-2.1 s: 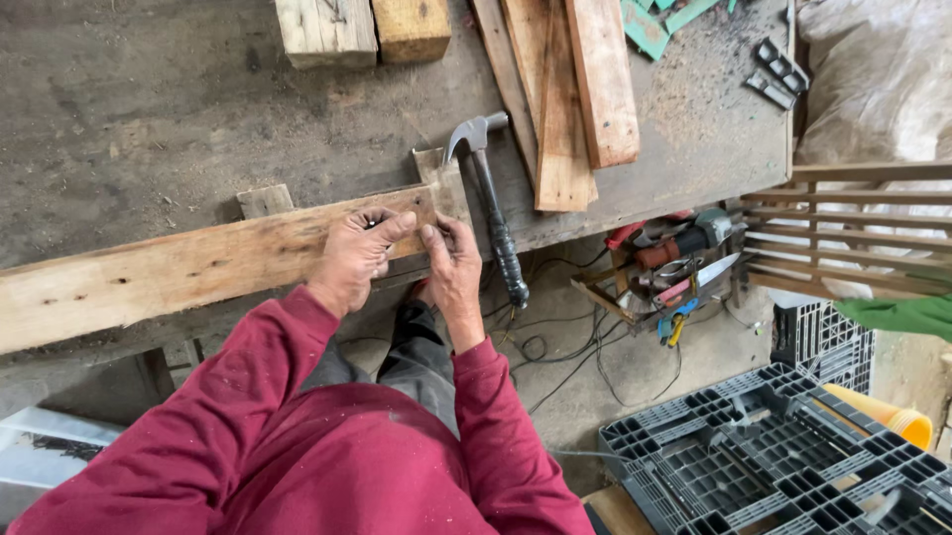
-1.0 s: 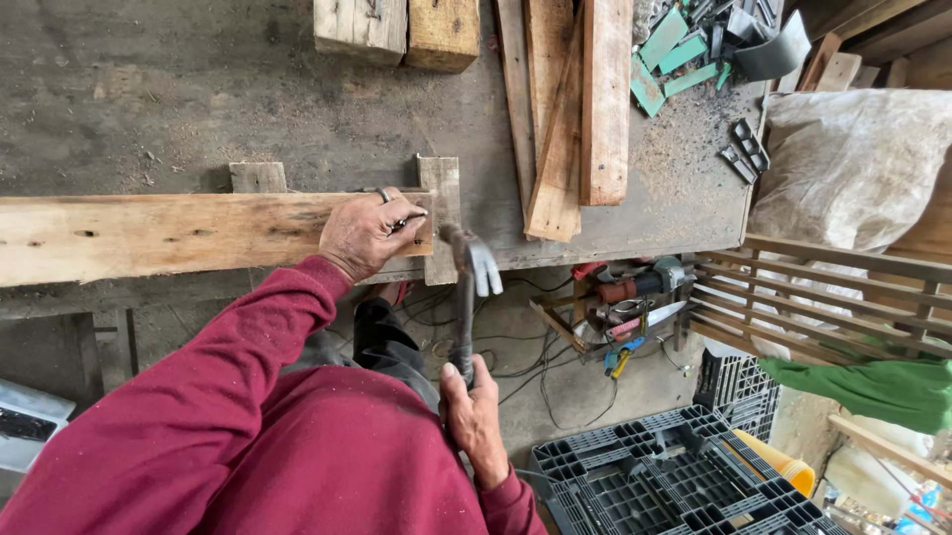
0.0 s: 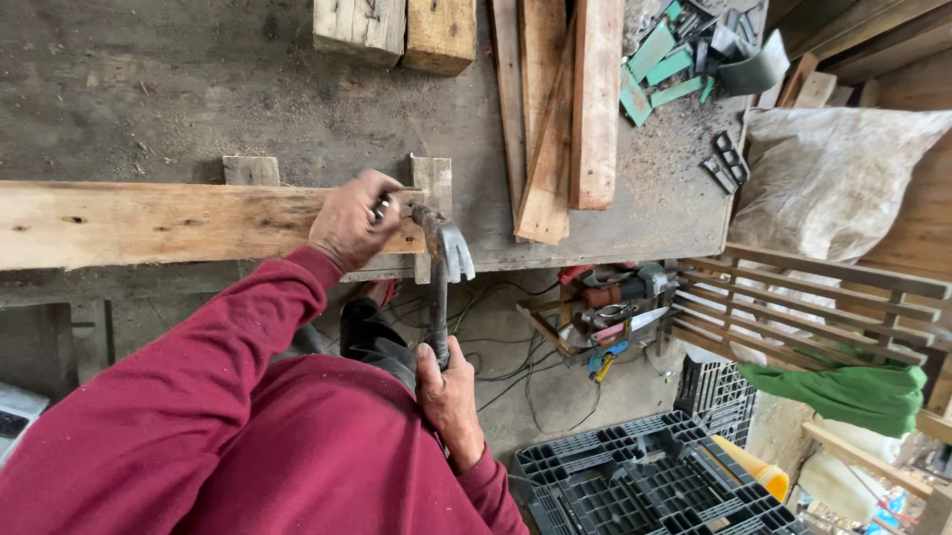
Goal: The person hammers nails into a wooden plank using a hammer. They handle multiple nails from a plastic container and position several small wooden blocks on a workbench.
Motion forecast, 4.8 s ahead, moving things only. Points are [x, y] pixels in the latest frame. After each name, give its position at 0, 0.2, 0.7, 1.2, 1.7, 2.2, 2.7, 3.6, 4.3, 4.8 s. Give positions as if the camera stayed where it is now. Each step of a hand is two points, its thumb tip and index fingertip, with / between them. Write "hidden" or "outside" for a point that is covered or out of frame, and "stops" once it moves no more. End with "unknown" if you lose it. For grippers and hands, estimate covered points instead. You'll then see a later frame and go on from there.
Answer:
claw hammer with black grip: [440, 290] [516, 332] [582, 401] [441, 300] [444, 291] [429, 294] [422, 304] [424, 314] [411, 305] [446, 298]
handful of dark nails: [381, 208] [346, 190] [343, 184] [343, 177] [344, 181] [345, 185] [335, 246] [366, 233] [284, 184] [287, 174]
left hand: [392, 200]/[392, 195] [364, 175]/[367, 176] [364, 174]/[351, 165] [353, 172]/[364, 164] [349, 169]/[357, 167] [372, 173]/[362, 168] [337, 201]/[354, 217] [382, 236]/[381, 226] [298, 162]/[302, 161] [299, 161]/[298, 160]
right hand: [422, 346]/[426, 356] [461, 377]/[453, 368] [472, 357]/[464, 348] [423, 335]/[427, 347] [442, 332]/[442, 333] [418, 336]/[420, 348] [408, 351]/[414, 362] [408, 365]/[408, 378] [402, 353]/[402, 364] [425, 341]/[417, 357]

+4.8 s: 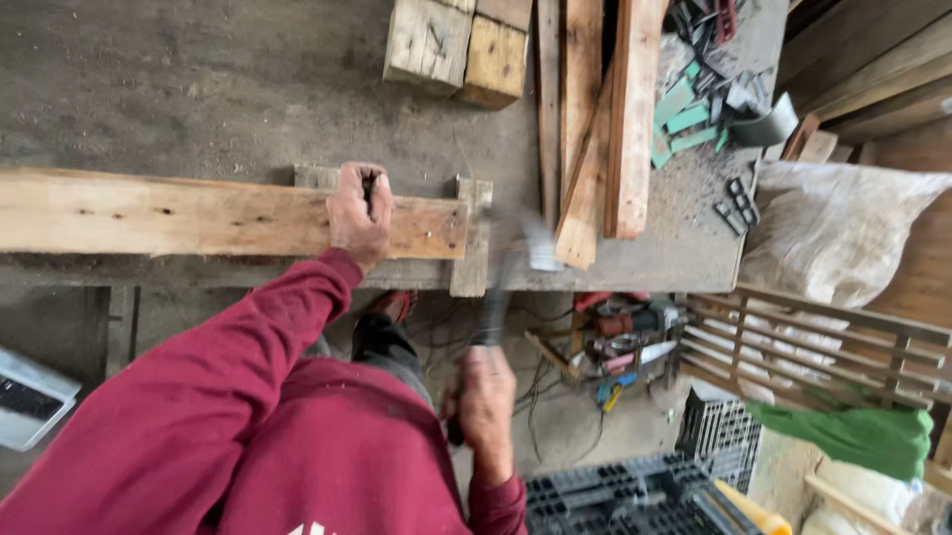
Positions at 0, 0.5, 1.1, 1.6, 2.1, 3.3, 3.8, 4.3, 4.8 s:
claw hammer with black grip: [495, 305] [525, 297] [440, 288] [510, 220] [498, 236] stops
long pale wooden plank: [231, 218] [231, 218] [231, 218] [231, 218] [262, 210] [222, 240] [221, 246] [221, 241] [224, 230]
reddish-brown wooden block: hidden hidden hidden hidden [6, 265] outside stops
brown wooden block: hidden hidden [244, 260] [244, 260] [244, 260] [300, 266] hidden hidden hidden
left hand: [380, 175]/[378, 174] [376, 168]/[373, 171] [380, 168]/[385, 159] [297, 307]/[278, 301] [87, 249]/outside [245, 266]/[222, 176] [245, 271]/[233, 186] stops
right hand: [476, 342]/[466, 357] [487, 368]/[480, 368] [430, 331]/[427, 342] [494, 272]/[516, 264] [323, 309]/[322, 289] [250, 277]/[289, 205] [254, 262]/[277, 187] [247, 259]/[279, 188] [268, 264]/[295, 204]

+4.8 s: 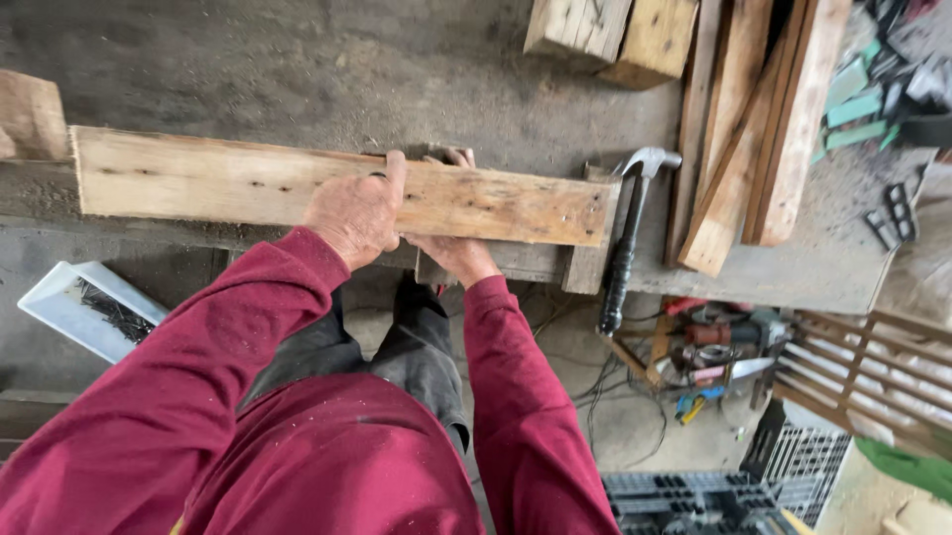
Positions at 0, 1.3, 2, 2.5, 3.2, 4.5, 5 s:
claw hammer with black grip: [628, 235] [624, 215] [631, 212] [654, 226] [653, 242] [626, 298] [478, 280]
long pale wooden plank: [345, 190] [346, 180] [346, 180] [346, 180] [369, 198] [346, 182] [346, 182]
handful of dark nails: hidden [387, 312] [396, 302] [399, 263] [392, 171] [400, 193] [407, 202]
left hand: [389, 234]/[388, 149] [383, 279]/[382, 283] [392, 273]/[403, 276] [395, 234]/[394, 256] [413, 164]/[398, 176] [429, 188]/[421, 180] [430, 198]/[421, 187]
right hand: [397, 232]/[426, 175] [601, 260]/[627, 248] [619, 260]/[632, 256] [640, 277]/[668, 265] [581, 257]/[610, 183] [576, 366]/[579, 339] [470, 357]/[474, 346]

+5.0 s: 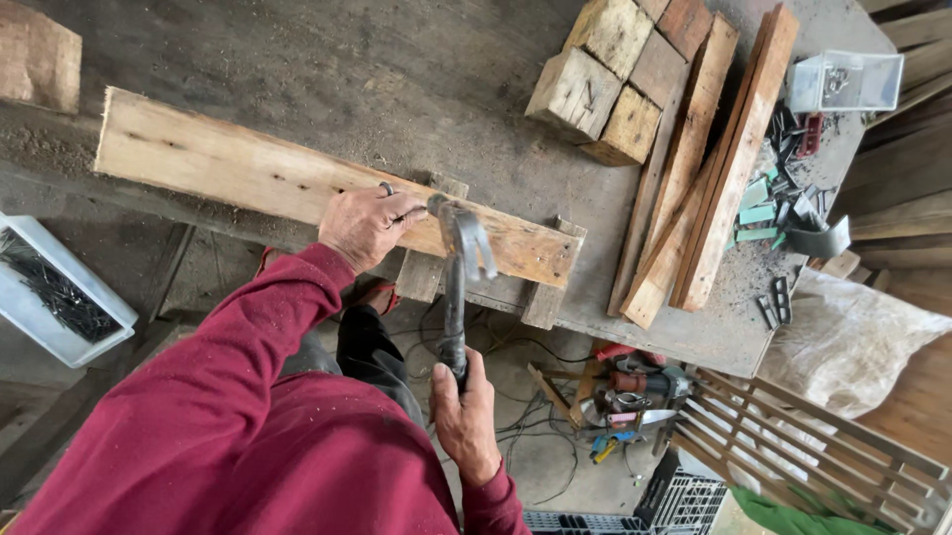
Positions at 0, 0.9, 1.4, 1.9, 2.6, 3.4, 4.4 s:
claw hammer with black grip: [457, 294] [458, 287] [455, 287] [516, 286] [523, 319] [449, 302] [397, 302]
handful of dark nails: [402, 217] hidden hidden hidden hidden [340, 231] [324, 223]
left hand: [423, 216]/[416, 206] [372, 148]/[371, 135] [382, 150]/[377, 141] [376, 153]/[373, 146] [373, 150]/[368, 141] [331, 201]/[359, 202] [342, 191]/[342, 193]
right hand: [440, 364]/[443, 355] [450, 361]/[448, 366] [458, 355]/[462, 364] [498, 355]/[492, 365] [455, 356]/[460, 339] [439, 356]/[438, 367] [368, 346]/[366, 360]

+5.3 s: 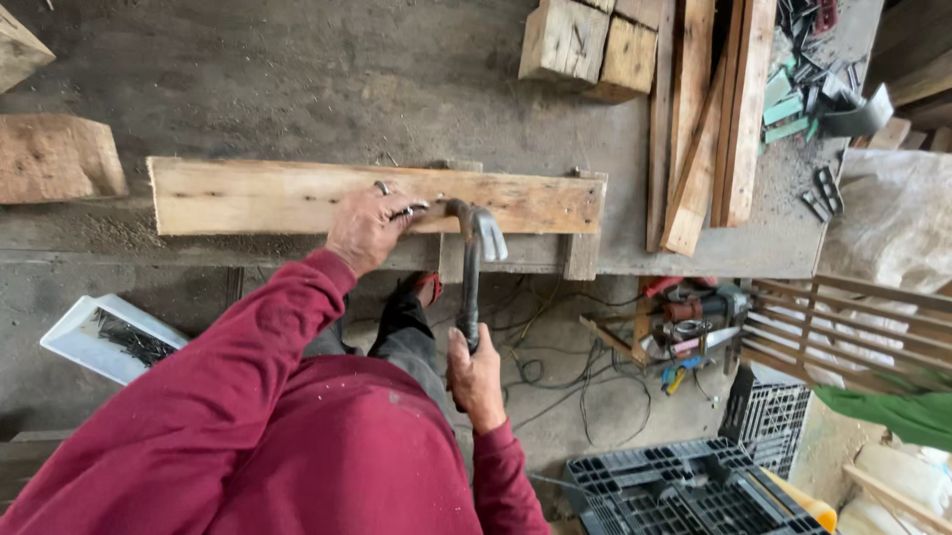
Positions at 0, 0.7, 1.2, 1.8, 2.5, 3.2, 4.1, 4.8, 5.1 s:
claw hammer with black grip: [472, 279] [480, 295] [494, 308] [476, 304] [479, 283] [669, 459] [453, 288] [429, 257] [359, 310]
handful of dark nails: [405, 211] [410, 222] [412, 222] [381, 157] hidden hidden hidden [266, 308] [215, 307]
left hand: [422, 217]/[425, 206] [408, 230]/[420, 212] [408, 229]/[417, 217] [383, 160]/[348, 166] [369, 162]/[360, 171] [367, 161]/[364, 166] [382, 155]/[374, 170] [266, 275]/[277, 279] [188, 292]/[221, 299]
right hand: [451, 330]/[455, 342] [462, 359]/[463, 368] [457, 372]/[464, 379] [455, 366]/[455, 377] [463, 335]/[470, 347] [535, 452]/[529, 384] [436, 334]/[440, 346] [441, 318]/[448, 281] [410, 356]/[405, 318]

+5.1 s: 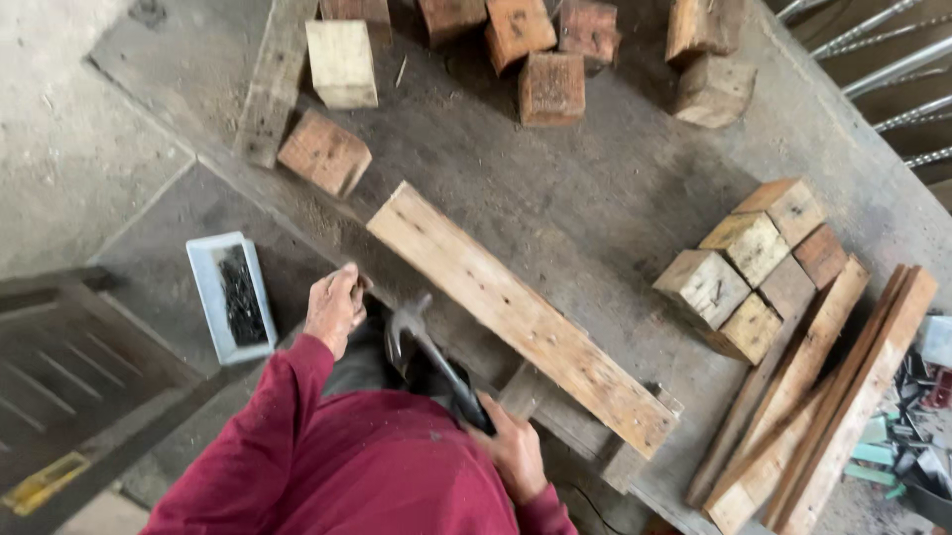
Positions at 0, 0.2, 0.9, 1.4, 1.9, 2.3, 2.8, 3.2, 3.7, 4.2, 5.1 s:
claw hammer with black grip: [436, 361] [465, 347] [558, 220] [558, 220] [558, 220] [558, 220] [558, 220] [558, 220] [547, 212] [562, 216] [417, 283]
long pale wooden plank: [519, 318] [519, 318] [519, 318] [509, 284] [507, 295] [514, 304] [521, 300] [521, 298] [507, 289] stops
handful of dark nails: [357, 291] [281, 207] [319, 160] [329, 176] [340, 193] [348, 216] [340, 194] [346, 190] [341, 196] [342, 195] [306, 215]
reddish-brown wooden block: [324, 153] [324, 153] [388, 186] [392, 213] hidden hidden hidden hidden hidden hidden hidden
left hand: [350, 270]/[364, 289] [297, 194]/[294, 188] [352, 169]/[349, 134] [378, 221]/[406, 158] [367, 185]/[370, 187] [364, 207]/[373, 191] [368, 206]/[366, 200] [365, 206]/[364, 199] [352, 202]/[360, 189] [358, 187]/[364, 184] [324, 189]/[344, 203]
right hand: [464, 428]/[479, 393] [465, 395]/[488, 363] [421, 253]/[426, 266] [427, 232]/[418, 235] [396, 248]/[421, 223] [401, 260]/[410, 230] [396, 253]/[428, 224] [404, 259]/[431, 228] [518, 246]/[547, 222] [533, 233]/[553, 219] [370, 304]/[382, 313]

